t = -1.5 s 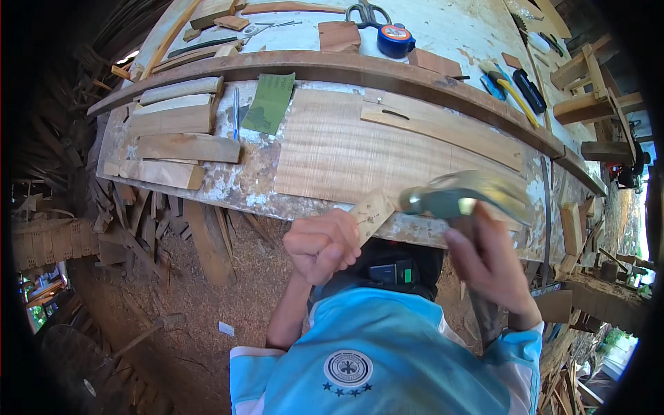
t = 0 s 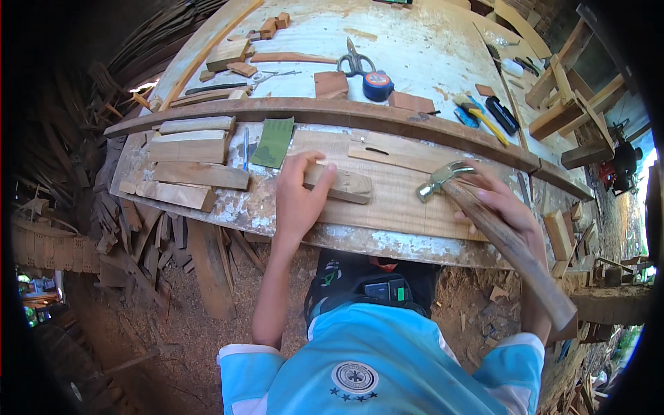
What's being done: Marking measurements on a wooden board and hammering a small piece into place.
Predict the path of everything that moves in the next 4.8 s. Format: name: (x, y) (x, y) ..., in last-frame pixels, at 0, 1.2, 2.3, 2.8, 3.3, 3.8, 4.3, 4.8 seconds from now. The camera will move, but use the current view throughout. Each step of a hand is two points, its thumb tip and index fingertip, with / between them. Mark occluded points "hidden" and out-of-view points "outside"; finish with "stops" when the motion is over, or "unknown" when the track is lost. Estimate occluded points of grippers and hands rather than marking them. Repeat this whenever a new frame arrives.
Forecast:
claw hammer with wooden handle: (490, 228) (462, 180) (428, 160) (435, 152) (452, 217) (487, 227) (505, 212) (494, 220)
small wooden block: (338, 184) (370, 201) (366, 199) (366, 197) (363, 186) (363, 192) (364, 164) (363, 170)
left hand: (322, 169)/(316, 161) (371, 218)/(360, 191) (365, 219)/(349, 196) (358, 220)/(345, 195) (352, 215)/(344, 196) (353, 224)/(350, 208) (366, 194)/(344, 173) (374, 199)/(351, 180)
right hand: (481, 196)/(462, 173) (449, 112)/(449, 96) (413, 63)/(420, 60) (393, 102)/(405, 93) (457, 244)/(489, 242) (545, 271)/(561, 263) (528, 225)/(542, 218) (515, 246)/(534, 236)

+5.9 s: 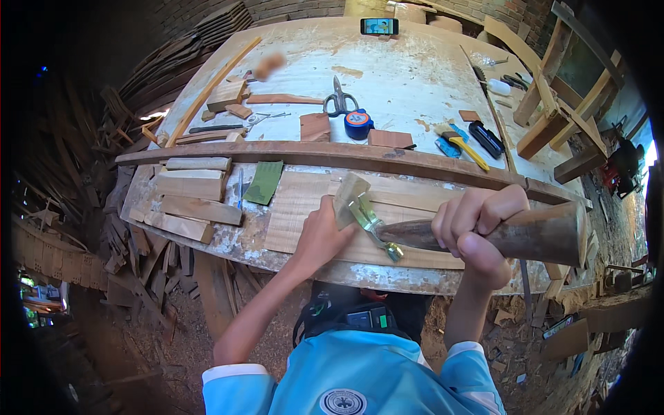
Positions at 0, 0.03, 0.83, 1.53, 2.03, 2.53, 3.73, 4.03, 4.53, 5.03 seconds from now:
claw hammer with wooden handle: (436, 236) (435, 237) (448, 249) (437, 281) (457, 278) (456, 277) (429, 314) (459, 287) (455, 236) (451, 231)
small wooden block: (348, 201) (346, 201) (358, 206) (363, 238) (363, 208) (361, 213) (374, 220) (376, 240) (413, 255) (393, 270)
left hand: (353, 225)/(332, 211) (353, 224)/(332, 210) (360, 231)/(341, 215) (353, 266)/(359, 249) (364, 238)/(359, 205) (352, 181)/(371, 180) (383, 178)/(394, 195) (399, 198)/(401, 201) (431, 258)/(422, 257) (388, 271)/(414, 254)
right hand: (461, 239)/(489, 224) (459, 241)/(487, 225) (485, 265)/(504, 262) (481, 361)/(499, 351) (496, 327)/(518, 321) (493, 324)/(512, 315) outside (529, 336)/(540, 321) (494, 233)/(494, 220) (479, 227)/(475, 211)

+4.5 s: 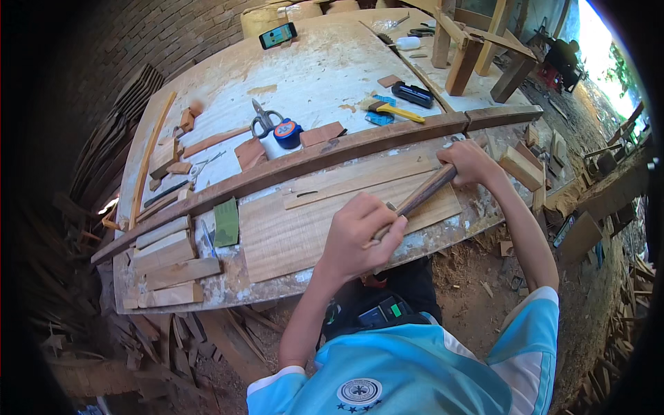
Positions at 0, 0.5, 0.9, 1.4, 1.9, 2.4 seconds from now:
claw hammer with wooden handle: (420, 195) (414, 192) (416, 195) (400, 204) (395, 182) (400, 184)
small wooden block: (380, 230) (368, 252) (367, 251) (365, 248) (255, 250) (301, 224)
left hand: (398, 225)/(389, 228) (365, 255)/(380, 229) (360, 245)/(373, 233) (350, 249)/(361, 238) (259, 266)/(240, 245) (313, 241)/(297, 218)
right hand: (455, 175)/(449, 164) (439, 177)/(429, 164) (440, 178)/(432, 166) (436, 179)/(428, 166) (443, 179)/(438, 166) (457, 180)/(450, 166)

